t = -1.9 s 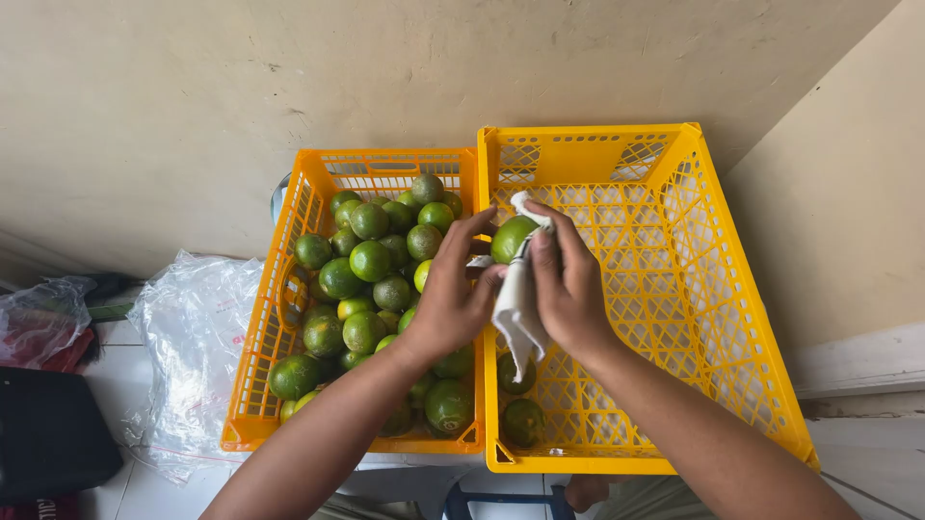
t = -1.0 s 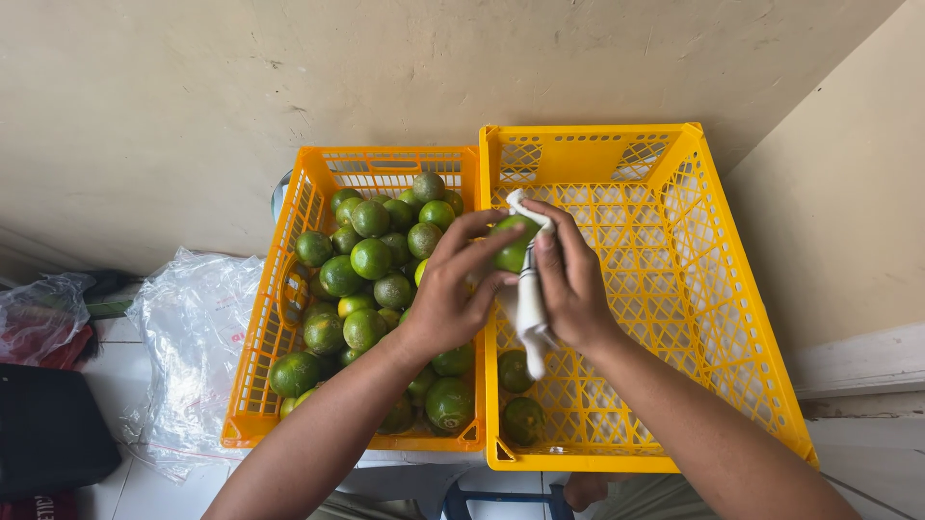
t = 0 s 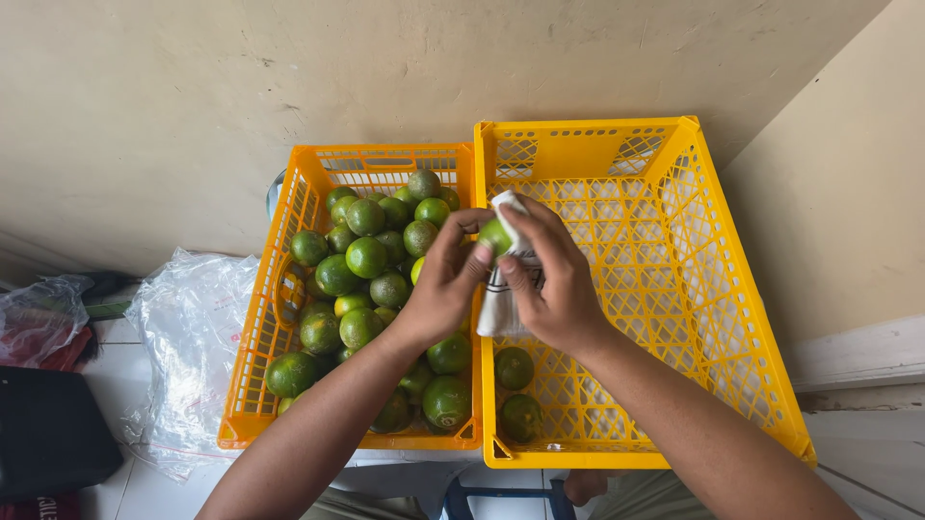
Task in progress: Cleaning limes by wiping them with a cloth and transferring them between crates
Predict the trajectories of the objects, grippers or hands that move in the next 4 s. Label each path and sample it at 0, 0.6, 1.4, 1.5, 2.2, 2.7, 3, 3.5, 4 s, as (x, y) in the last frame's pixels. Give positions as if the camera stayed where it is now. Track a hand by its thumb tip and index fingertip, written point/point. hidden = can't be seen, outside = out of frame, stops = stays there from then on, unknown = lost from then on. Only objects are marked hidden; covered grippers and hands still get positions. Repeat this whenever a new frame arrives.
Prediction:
left hand: (484, 243)/(494, 216) (502, 257)/(502, 208) (474, 233)/(485, 215) (484, 241)/(490, 215) (497, 261)/(499, 208) (495, 243)/(500, 212) (469, 227)/(484, 213) (477, 231)/(495, 208) (459, 222)/(487, 208)
right hand: (505, 257)/(495, 207) (527, 244)/(516, 193) (491, 265)/(482, 220) (500, 254)/(497, 200) (532, 239)/(516, 203) (525, 240)/(520, 200) (497, 253)/(489, 210) (499, 253)/(490, 208) (494, 266)/(503, 217)

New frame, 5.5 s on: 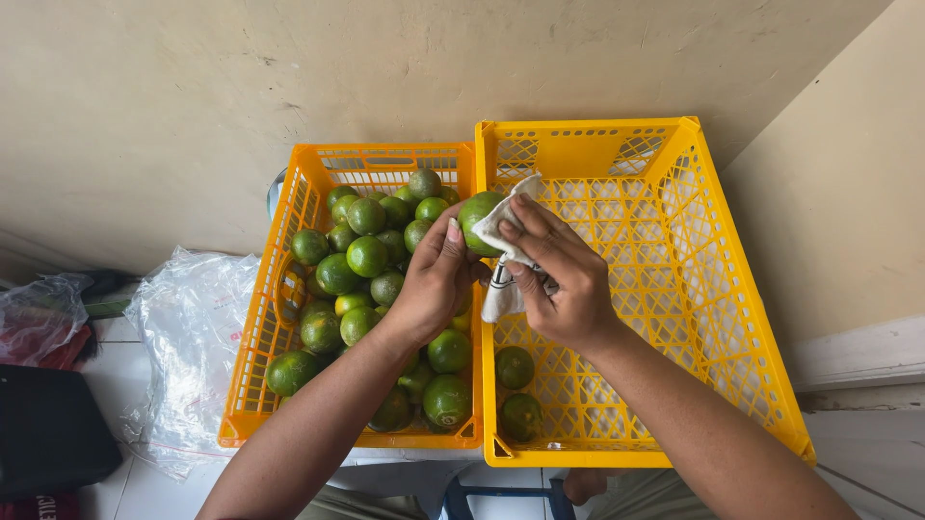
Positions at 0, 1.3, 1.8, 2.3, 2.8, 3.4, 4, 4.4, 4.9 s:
white cloth with black lettering: (507, 248) (514, 263) (498, 265) (503, 266) (501, 267) (504, 277) (508, 271) stops
green lime: (484, 222) (493, 225) (484, 250) (487, 249) (485, 248) (492, 248) (493, 240) (483, 244) (484, 246)
left hand: (457, 227)/(480, 198) (475, 233)/(481, 191) (463, 221)/(488, 216) (471, 231)/(489, 223) (468, 232)/(480, 221) (475, 236)/(490, 221) (479, 233)/(501, 218) (459, 224)/(483, 221) (459, 226)/(487, 221)
right hand: (509, 258)/(498, 222) (510, 256)/(515, 202) (488, 268)/(472, 230) (491, 269)/(482, 228) (493, 267)/(483, 228) (501, 263)/(491, 215) (498, 264)/(501, 202) (488, 272)/(495, 218) (489, 275)/(491, 222)

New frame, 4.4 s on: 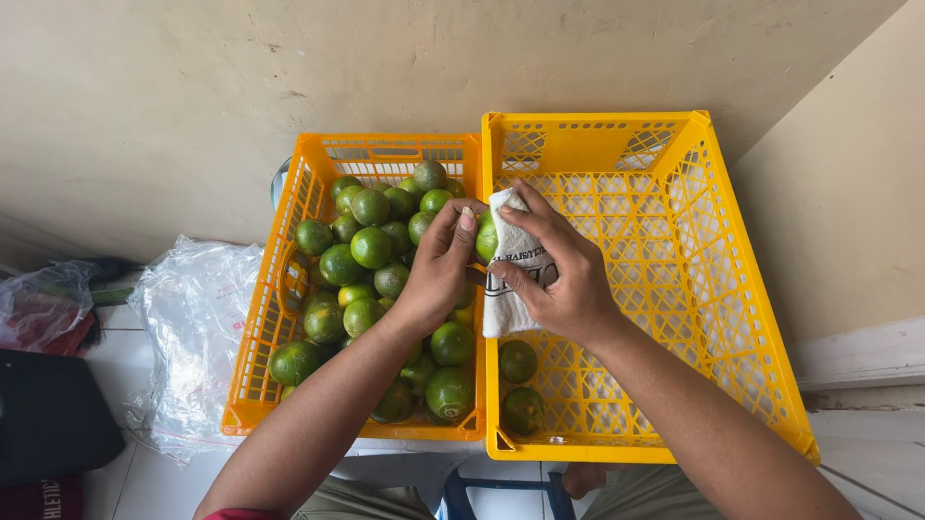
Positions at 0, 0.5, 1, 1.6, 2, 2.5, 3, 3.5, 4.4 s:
white cloth with black lettering: (513, 264) (514, 262) (516, 270) (505, 270) (522, 281) (522, 281) (541, 257) (464, 220) (483, 233)
green lime: (488, 235) (490, 238) (501, 243) (494, 250) (512, 231) (509, 232) (490, 209) (400, 171) (537, 245)
left hand: (464, 216)/(488, 213) (465, 217)/(493, 213) (480, 229)/(494, 211) (470, 220)/(488, 224) (493, 235)/(503, 213) (497, 240)/(499, 210) (469, 221)/(472, 179) (382, 186)/(371, 154) (522, 261)/(516, 216)
right hand: (494, 264)/(501, 210) (494, 267)/(497, 214) (509, 255)/(507, 207) (497, 268)/(490, 227) (521, 247)/(514, 204) (517, 249)/(508, 208) (540, 225)/(539, 207) (492, 259)/(463, 237) (534, 257)/(532, 205)

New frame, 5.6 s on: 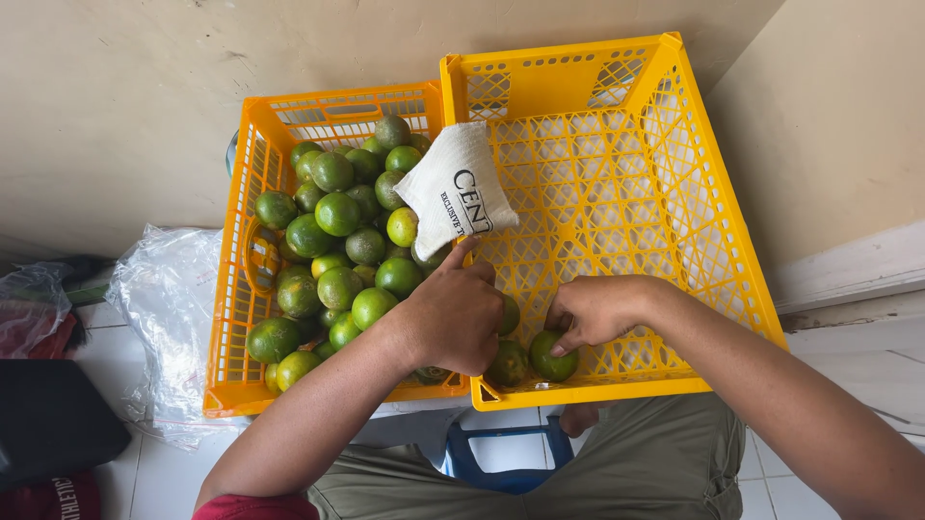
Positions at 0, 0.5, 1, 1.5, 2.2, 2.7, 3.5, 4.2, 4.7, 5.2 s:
white cloth with black lettering: (457, 191) (457, 191) (457, 191) (457, 191) (410, 185) (519, 192) (525, 179) (517, 186) (508, 178) (527, 181)
green lime: (374, 309) (374, 309) (374, 309) (377, 290) (368, 149) (463, 176) (495, 169) (504, 176) (500, 172) (522, 189)
left hand: (492, 333)/(476, 338) (491, 333)/(496, 337) (361, 225)/(368, 222) (365, 200)/(355, 222) (358, 129)/(367, 127) (451, 182)/(457, 150) (478, 164)/(492, 148) (511, 182)/(497, 157) (507, 177)/(507, 154) (537, 201)/(530, 152)
right hand: (550, 356)/(551, 329) (546, 347)/(549, 326) (428, 239)/(419, 222) (374, 310)/(363, 267) (442, 232)/(437, 218) (564, 140)/(548, 147) (544, 148)/(530, 135) (547, 162)/(518, 119) (537, 186)/(509, 150) (570, 168)/(537, 126)

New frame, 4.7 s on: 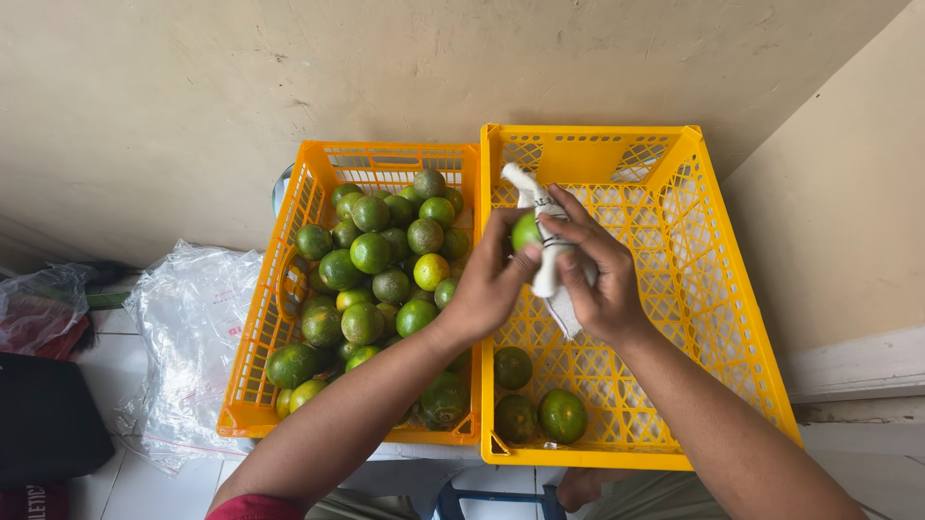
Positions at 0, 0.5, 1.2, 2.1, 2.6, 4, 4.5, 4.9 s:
white cloth with black lettering: (551, 250) (560, 253) (553, 262) (557, 259) (570, 262) (557, 262) (563, 264) (551, 264)
green lime: (529, 235) (548, 253) (532, 231) (541, 231) (553, 253) (545, 229) (549, 240) (538, 231)
left hand: (534, 240)/(534, 219) (560, 265)/(556, 220) (528, 237)/(525, 205) (538, 247)/(543, 198) (544, 253)/(553, 221) (540, 255)/(557, 210) (541, 254)/(563, 212) (527, 238)/(536, 203)
right hand: (562, 253)/(539, 218) (593, 240)/(566, 200) (565, 241)/(559, 193) (577, 237)/(563, 197) (596, 229)/(562, 198) (574, 240)/(566, 196) (588, 234)/(571, 195) (569, 244)/(565, 198)

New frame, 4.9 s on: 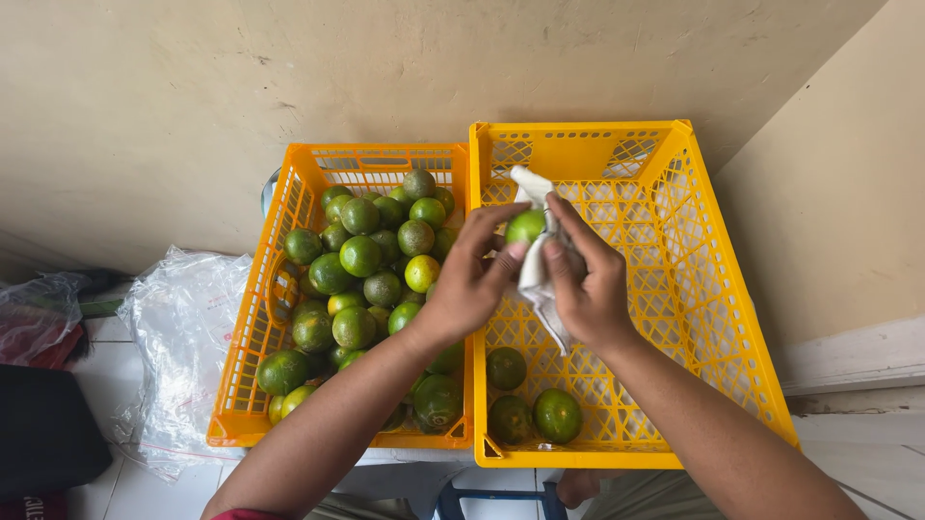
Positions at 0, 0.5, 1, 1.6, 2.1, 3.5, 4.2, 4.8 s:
right hand: (557, 244)/(552, 197) (524, 260)/(520, 213) (532, 256)/(544, 209) (533, 254)/(541, 204) (545, 252)/(541, 219) (568, 234)/(562, 212) (526, 260)/(527, 220) (555, 245)/(547, 202)

